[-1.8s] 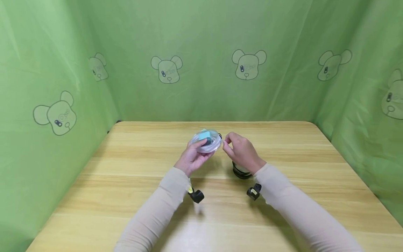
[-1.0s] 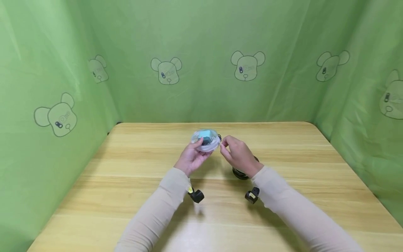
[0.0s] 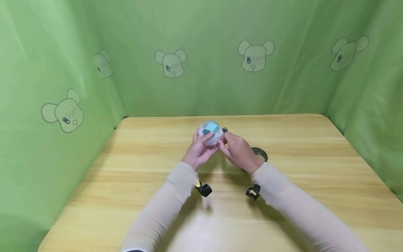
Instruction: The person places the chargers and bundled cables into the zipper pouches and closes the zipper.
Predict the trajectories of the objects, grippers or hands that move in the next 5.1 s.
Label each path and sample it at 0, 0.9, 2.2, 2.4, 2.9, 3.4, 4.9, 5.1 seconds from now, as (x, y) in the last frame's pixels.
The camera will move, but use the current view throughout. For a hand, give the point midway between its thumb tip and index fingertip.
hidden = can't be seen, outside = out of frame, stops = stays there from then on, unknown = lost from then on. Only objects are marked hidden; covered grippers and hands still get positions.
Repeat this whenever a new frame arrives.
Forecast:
clear round pouch with white zipper: (210, 134) (211, 134) (213, 136) (213, 136) (211, 139) (210, 145) (216, 159) (216, 159)
left hand: (217, 129) (218, 131) (221, 134) (221, 133) (219, 135) (218, 140) (223, 152) (223, 152)
right hand: (230, 143) (235, 141) (240, 139) (240, 139) (244, 132) (253, 133) unknown

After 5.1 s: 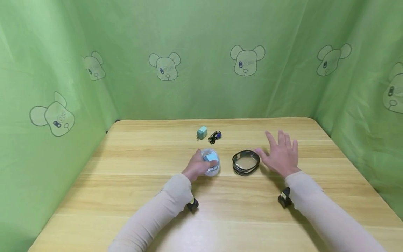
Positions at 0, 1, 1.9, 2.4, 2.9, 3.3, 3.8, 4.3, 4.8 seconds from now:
clear round pouch with black zipper: (246, 162) (246, 162) (246, 164) (246, 160) (235, 142) (228, 138) (215, 138) (207, 136) (198, 137)
left hand: (217, 154) (249, 150) (257, 159) (253, 153) (240, 139) (232, 135) (224, 133) (211, 130) (202, 129)
right hand: (270, 139) (275, 139) (273, 148) (273, 158) (273, 159) (273, 160) (273, 160) (273, 160) (270, 157)

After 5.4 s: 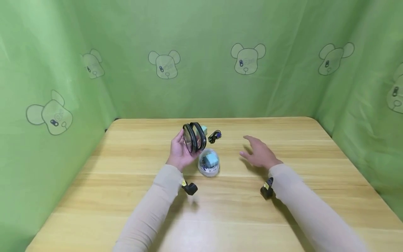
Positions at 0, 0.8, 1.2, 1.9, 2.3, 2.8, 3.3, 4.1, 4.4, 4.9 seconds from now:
bundled black cable: (215, 137) (215, 137) (215, 137) (214, 137) (214, 136) (219, 140) (224, 143) (230, 141) (232, 140) (235, 138)
right hand: (252, 144) (238, 140) (233, 140) (227, 141) (226, 141) (230, 142) (238, 145) (242, 143) (244, 141) (246, 140)

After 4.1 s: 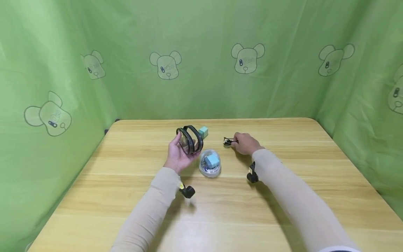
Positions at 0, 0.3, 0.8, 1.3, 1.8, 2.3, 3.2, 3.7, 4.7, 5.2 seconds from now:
clear round pouch with black zipper: (190, 140) (192, 140) (195, 140) (196, 140) (197, 140) (198, 140) (199, 141) stops
bundled black cable: (230, 141) (232, 140) (234, 138) (234, 137) (232, 136) (230, 135) (224, 133) (220, 133) (217, 134) (215, 136)
right hand: (242, 144) (244, 141) (246, 140) (246, 139) (244, 138) (243, 137) (237, 134) (233, 135) (230, 137) (228, 138)

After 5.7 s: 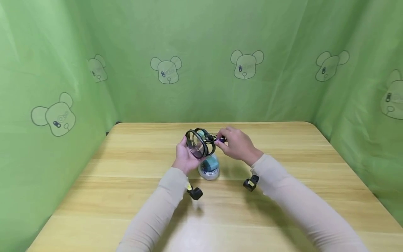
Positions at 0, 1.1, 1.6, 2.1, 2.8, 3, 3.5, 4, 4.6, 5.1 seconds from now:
bundled black cable: (213, 138) (212, 140) (211, 142) (210, 142) (208, 141) (208, 142) (205, 141) (200, 143) (194, 144) (188, 143)
right hand: (226, 141) (222, 140) (220, 141) (220, 140) (222, 142) (221, 142) (220, 140) (219, 137) (221, 131) (218, 134)

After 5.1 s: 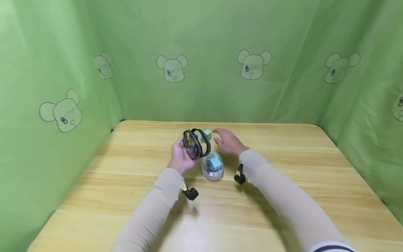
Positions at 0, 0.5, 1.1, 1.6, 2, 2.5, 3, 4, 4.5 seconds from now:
teal wall charger: (207, 135) (207, 135) (206, 136) (207, 136) (207, 137) (210, 140) (213, 141) (240, 143) (250, 145)
right hand: (223, 134) (218, 136) (218, 136) (217, 138) (217, 138) (221, 140) (223, 140) (250, 141) (260, 143)

